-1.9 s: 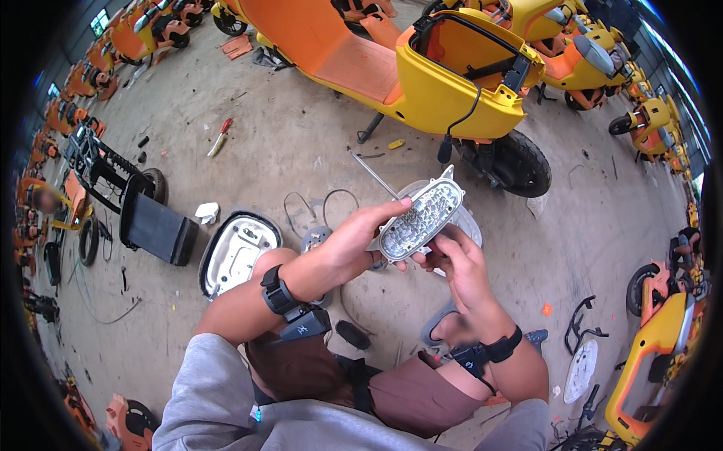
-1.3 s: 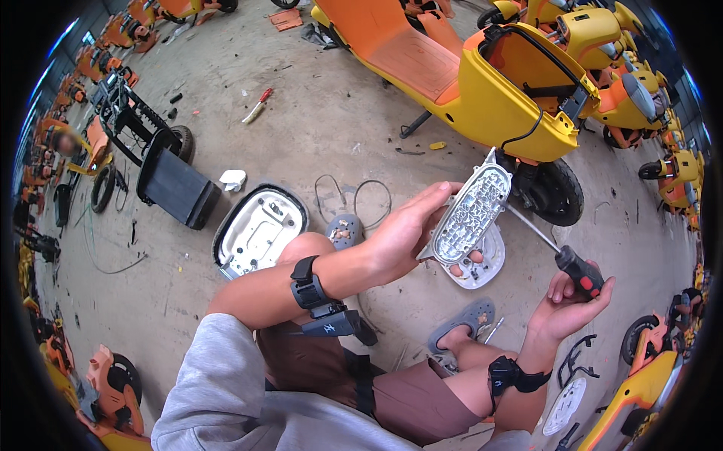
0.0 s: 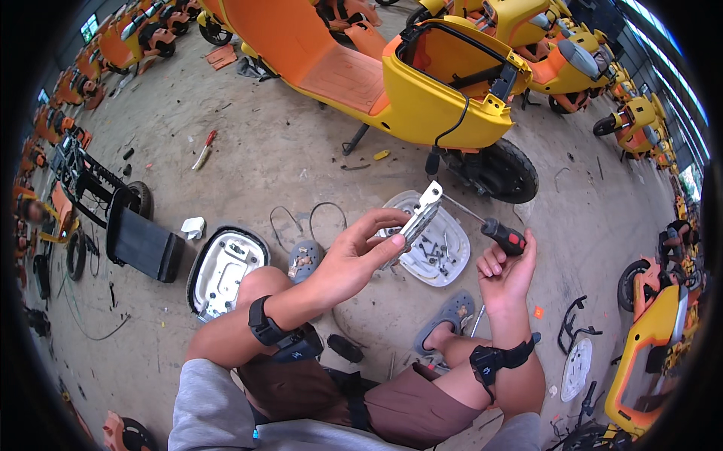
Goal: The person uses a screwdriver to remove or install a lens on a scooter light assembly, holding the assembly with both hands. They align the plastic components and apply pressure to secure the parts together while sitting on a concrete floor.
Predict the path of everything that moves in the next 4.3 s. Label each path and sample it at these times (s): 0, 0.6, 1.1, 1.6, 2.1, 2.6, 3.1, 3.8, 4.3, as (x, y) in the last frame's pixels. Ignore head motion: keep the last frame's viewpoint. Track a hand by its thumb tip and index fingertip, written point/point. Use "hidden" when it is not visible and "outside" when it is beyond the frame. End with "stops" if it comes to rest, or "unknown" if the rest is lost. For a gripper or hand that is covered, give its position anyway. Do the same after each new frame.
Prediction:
oval chrome scooter light assembly: (415, 225) (416, 239) (416, 237) (408, 241) (405, 245) (402, 247) (399, 257) stops
black and red screwdriver: (489, 227) (485, 230) (485, 229) (487, 223) (486, 228) (482, 227) (478, 226) (472, 226) (468, 227)
left hand: (400, 236)/(407, 217) (404, 245)/(411, 225) (403, 245)/(413, 225) (403, 229)/(408, 218) (400, 226)/(404, 221) (396, 229)/(400, 222) (394, 226)/(399, 229) (390, 221)/(394, 230) (392, 227)/(391, 230)
right hand: (532, 228)/(508, 253) (519, 227)/(502, 247) (518, 228)/(502, 247) (528, 225)/(508, 238) (537, 228)/(513, 231) (534, 230)/(513, 228) (531, 240)/(521, 225) (519, 253)/(523, 230) (511, 246)/(515, 224)

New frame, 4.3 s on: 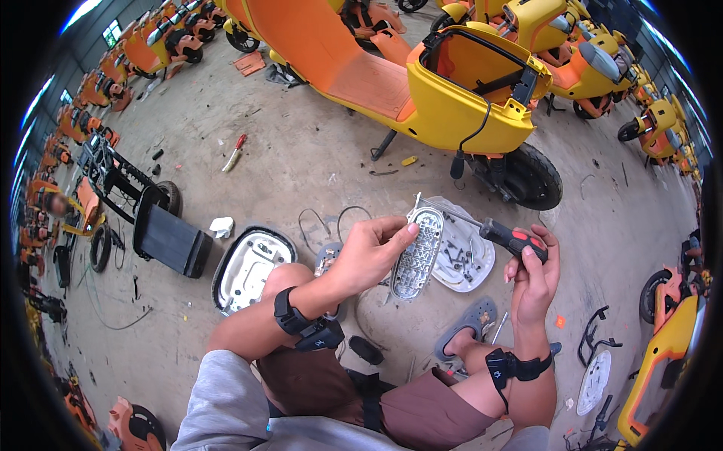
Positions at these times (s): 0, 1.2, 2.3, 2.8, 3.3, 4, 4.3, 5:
oval chrome scooter light assembly: (417, 253) (407, 252) (393, 249) (401, 254) (402, 249) (414, 255) (411, 261) (405, 236)
black and red screwdriver: (489, 229) (477, 224) (475, 221) (476, 228) (472, 226) (479, 229) (485, 229) (483, 215)
left hand: (414, 227)/(415, 230) (409, 223)/(411, 232) (389, 221)/(394, 222) (398, 236)/(400, 227) (403, 243)/(401, 220) (417, 278)/(414, 226) (415, 272)/(414, 235) (410, 243)/(408, 215)
right hand: (530, 247)/(535, 226) (516, 243)/(520, 225) (510, 240)/(515, 220) (522, 232)/(512, 228) (519, 227)/(497, 233) (525, 230)/(513, 251) (535, 228)/(512, 234) (533, 225)/(513, 227)

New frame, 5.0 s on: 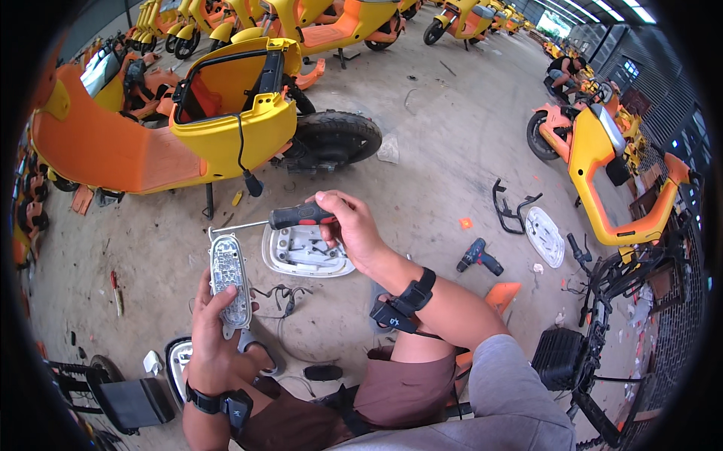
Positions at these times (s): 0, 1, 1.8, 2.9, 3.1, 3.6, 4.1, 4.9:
oval chrome scooter light assembly: (230, 282) (238, 276) (266, 295) (256, 292) (250, 286) (254, 284) (274, 280) (292, 250)
black and red screwdriver: (277, 219) (328, 210) (349, 193) (313, 201) (299, 222) (285, 225) (285, 227) (317, 210)
left hand: (233, 286)/(225, 262) (213, 267)/(232, 250) (253, 284)/(265, 272) (239, 282)/(254, 270) (236, 280)/(246, 266) (243, 283)/(251, 266) (263, 280)/(265, 260) (305, 302)/(278, 262)
right hand: (326, 193)/(313, 207) (379, 176)/(354, 189) (351, 191)/(343, 194) (315, 215)/(306, 229) (305, 230)/(302, 250) (298, 236)/(288, 248) (301, 242)/(283, 256) (331, 216)/(303, 224)

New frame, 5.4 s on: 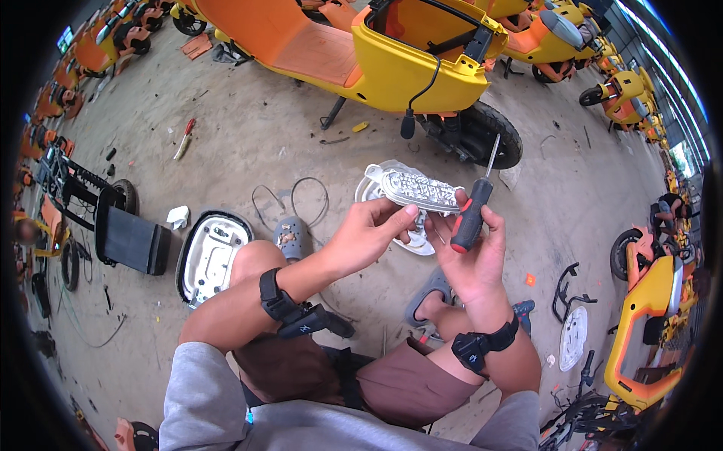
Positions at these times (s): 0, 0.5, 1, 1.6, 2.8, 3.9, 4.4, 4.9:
oval chrome scooter light assembly: (419, 191) (423, 190) (414, 185) (408, 188) (432, 188) (408, 222) (367, 194) (358, 203)
black and red screwdriver: (482, 189) (488, 190) (494, 203) (500, 212) (501, 220) (481, 218) (463, 218) (464, 229)
left hand: (416, 211)/(417, 216) (415, 228)/(415, 220) (405, 211)/(405, 213) (397, 210)/(394, 216) (407, 227)/(408, 216) (379, 211)/(384, 209) (339, 173)/(381, 196) (326, 174)/(366, 207)
right hand: (489, 207)/(458, 194) (487, 208)/(464, 193) (478, 225)/(459, 197) (498, 212)/(470, 213) (462, 208)/(459, 211) (453, 219)/(450, 226) (447, 215)/(427, 216) (452, 225)/(436, 222)

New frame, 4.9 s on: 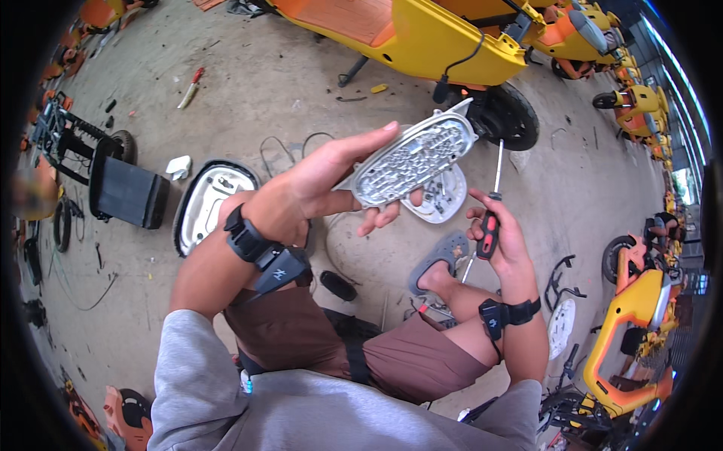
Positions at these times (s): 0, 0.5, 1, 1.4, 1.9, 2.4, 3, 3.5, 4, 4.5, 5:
oval chrome scooter light assembly: (413, 159) (393, 151) (387, 139) (349, 114) (296, 103) (262, 83) (228, 113) (229, 117) (237, 130) (290, 146) (286, 147)
black and red screwdriver: (494, 203) (499, 194) (501, 190) (502, 188) (587, 268) (449, 361) (422, 358) (398, 384) (415, 371) (399, 347) (383, 320)
left hand: (383, 123)/(421, 164) (360, 113)/(410, 147) (361, 112)/(407, 129) (323, 94)/(370, 106) (293, 93)/(312, 94) (267, 75)/(278, 80) (226, 108)/(237, 103) (228, 109)/(247, 110) (236, 120)/(257, 121) (283, 143)/(303, 140) (277, 147)/(304, 140)
right hand: (484, 197)/(465, 192) (496, 190)/(476, 182) (499, 187)/(478, 178) (501, 185)/(482, 177) (585, 267)/(574, 253) (445, 353)/(443, 352) (418, 350)/(415, 349) (392, 380)/(392, 379) (410, 365)/(409, 367) (414, 343)/(417, 342) (406, 348)/(409, 348)

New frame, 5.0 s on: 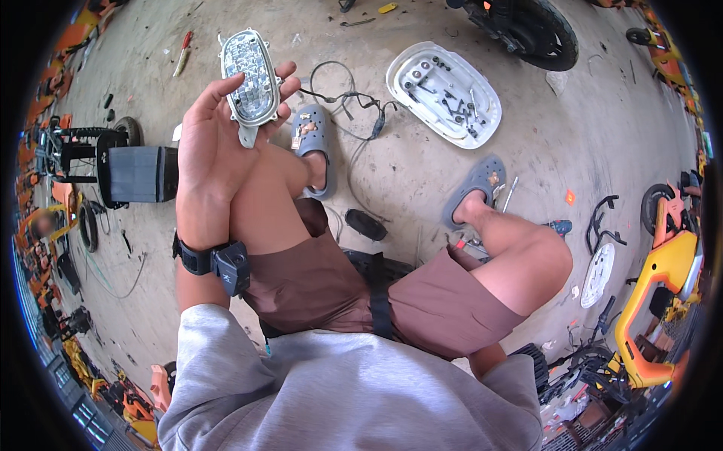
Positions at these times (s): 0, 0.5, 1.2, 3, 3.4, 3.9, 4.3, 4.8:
oval chrome scooter light assembly: (250, 78) (252, 78) (277, 73) (465, 88) (460, 103) (452, 102) (442, 90) (451, 101)
black and red screwdriver: (413, 258) (393, 227) hidden (549, 136) (547, 140) (545, 132) (538, 131) (555, 134)
dark oval lens cover: (366, 224) (364, 225) (513, 304) (479, 118) (469, 123) (459, 118) (456, 122) (492, 132)
left hand: (235, 80)/(274, 65) (237, 75)/(275, 68) (269, 78)/(306, 68) (433, 197)/(469, 121) (448, 197)/(466, 122) (429, 186)/(447, 120) (416, 112)/(442, 119) (412, 119)/(446, 114)
right hand: (437, 291)/(441, 290) (379, 233)/(387, 239) (522, 303)/(524, 307) (515, 122)/(511, 100) (521, 119)/(516, 100) (510, 114)/(510, 84) (510, 119)/(497, 94) (532, 121)/(514, 105)

